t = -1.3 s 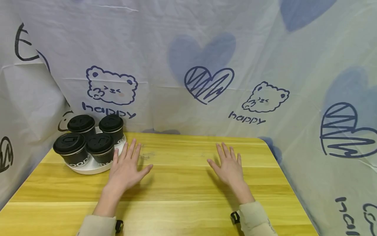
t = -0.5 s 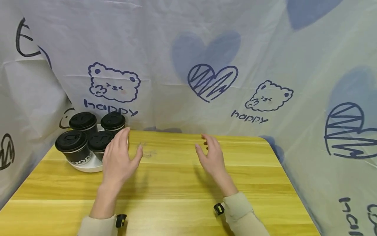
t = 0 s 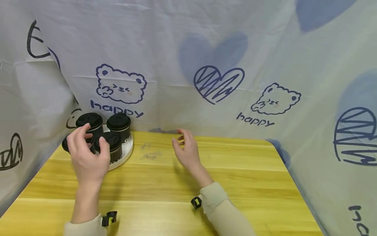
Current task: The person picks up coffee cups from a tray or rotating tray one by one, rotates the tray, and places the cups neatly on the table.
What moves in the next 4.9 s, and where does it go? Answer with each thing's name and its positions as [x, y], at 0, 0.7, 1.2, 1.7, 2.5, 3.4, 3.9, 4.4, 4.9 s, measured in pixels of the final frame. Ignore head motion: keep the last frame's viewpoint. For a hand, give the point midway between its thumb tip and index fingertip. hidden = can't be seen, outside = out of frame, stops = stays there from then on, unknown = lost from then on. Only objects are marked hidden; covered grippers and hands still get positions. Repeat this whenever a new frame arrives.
round white tray: [106, 153] [106, 153] [101, 152] [102, 152] [107, 153] [142, 155] [167, 155] [185, 157] [185, 156]
black lidded coffee cup: [112, 146] [112, 146] [112, 146] [108, 146] [114, 150] [147, 153] [173, 154] [192, 157] [192, 156]
black lidded coffee cup: [120, 127] [120, 127] [120, 127] [119, 127] [125, 130] [158, 134] [187, 136] [207, 140] [206, 136]
black lidded coffee cup: [67, 145] [67, 145] [67, 145] [79, 147] [85, 149] [122, 148] [151, 147] [170, 148] [173, 148]
black lidded coffee cup: [91, 123] [91, 123] [91, 123] [90, 125] [97, 126] [133, 127] [161, 128] [180, 130] [179, 129]
left hand: [99, 131] [53, 149] [64, 161] [80, 160] [87, 162] [120, 160] [146, 158] [163, 159] [156, 148]
right hand: [174, 134] [143, 137] [132, 146] [131, 147] [135, 152] [164, 157] [187, 159] [203, 162] [206, 156]

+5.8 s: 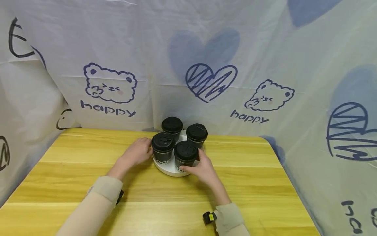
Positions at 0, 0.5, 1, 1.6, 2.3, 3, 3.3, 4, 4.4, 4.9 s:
black lidded coffee cup: [186, 155] [187, 155] [188, 155] [190, 155] [196, 149] [209, 144] [214, 143] [224, 145] [232, 144] [240, 145]
right hand: [185, 155] [185, 155] [185, 155] [186, 153] [193, 149] [204, 145] [209, 144] [218, 144] [227, 144] [236, 144]

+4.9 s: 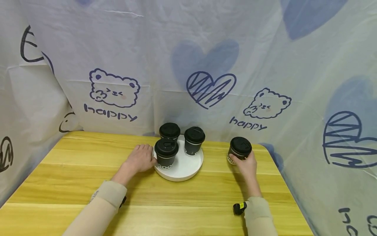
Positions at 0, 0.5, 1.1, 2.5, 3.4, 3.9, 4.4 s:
right hand: [235, 150] [238, 152] [240, 150] [217, 147] [200, 155] stops

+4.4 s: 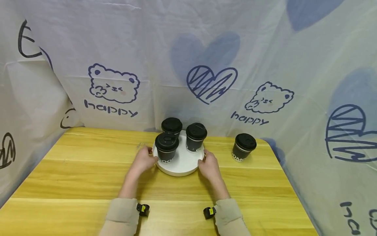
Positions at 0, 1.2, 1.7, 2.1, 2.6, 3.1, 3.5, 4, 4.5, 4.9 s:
black lidded coffee cup: [196, 136] [197, 140] [197, 142] [198, 143] [198, 145] stops
black lidded coffee cup: [167, 147] [165, 144] [165, 142] [164, 142] [165, 141] stops
black lidded coffee cup: [172, 128] [176, 128] [178, 129] [179, 130] [181, 131] stops

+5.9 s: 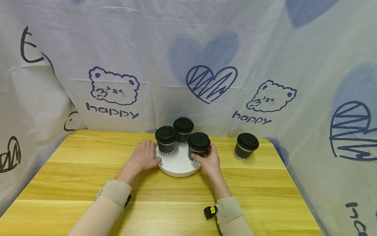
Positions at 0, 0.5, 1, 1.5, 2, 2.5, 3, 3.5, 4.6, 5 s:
black lidded coffee cup: [199, 146] [198, 146] [200, 142] [204, 140] [210, 139] [215, 139] [221, 140] [223, 143] stops
right hand: [198, 147] [199, 146] [199, 143] [203, 141] [209, 140] [213, 139] [219, 141] [221, 143] [221, 146] [223, 148]

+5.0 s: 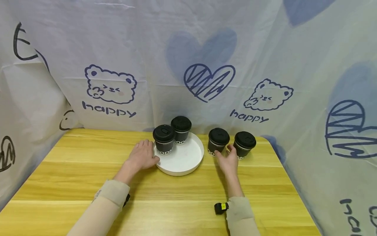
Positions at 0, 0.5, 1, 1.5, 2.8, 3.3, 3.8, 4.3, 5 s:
black lidded coffee cup: [164, 139] [164, 139] [164, 139] [164, 138] [166, 137] [168, 135] [168, 134] [170, 133] [172, 133]
black lidded coffee cup: [181, 130] [181, 130] [181, 130] [182, 129] [186, 131] [188, 132] [189, 132] [191, 134] [192, 136]
right hand: [221, 146] [219, 151] [203, 151] [200, 152] [197, 157] [200, 153] [199, 153] [196, 159] [200, 152]

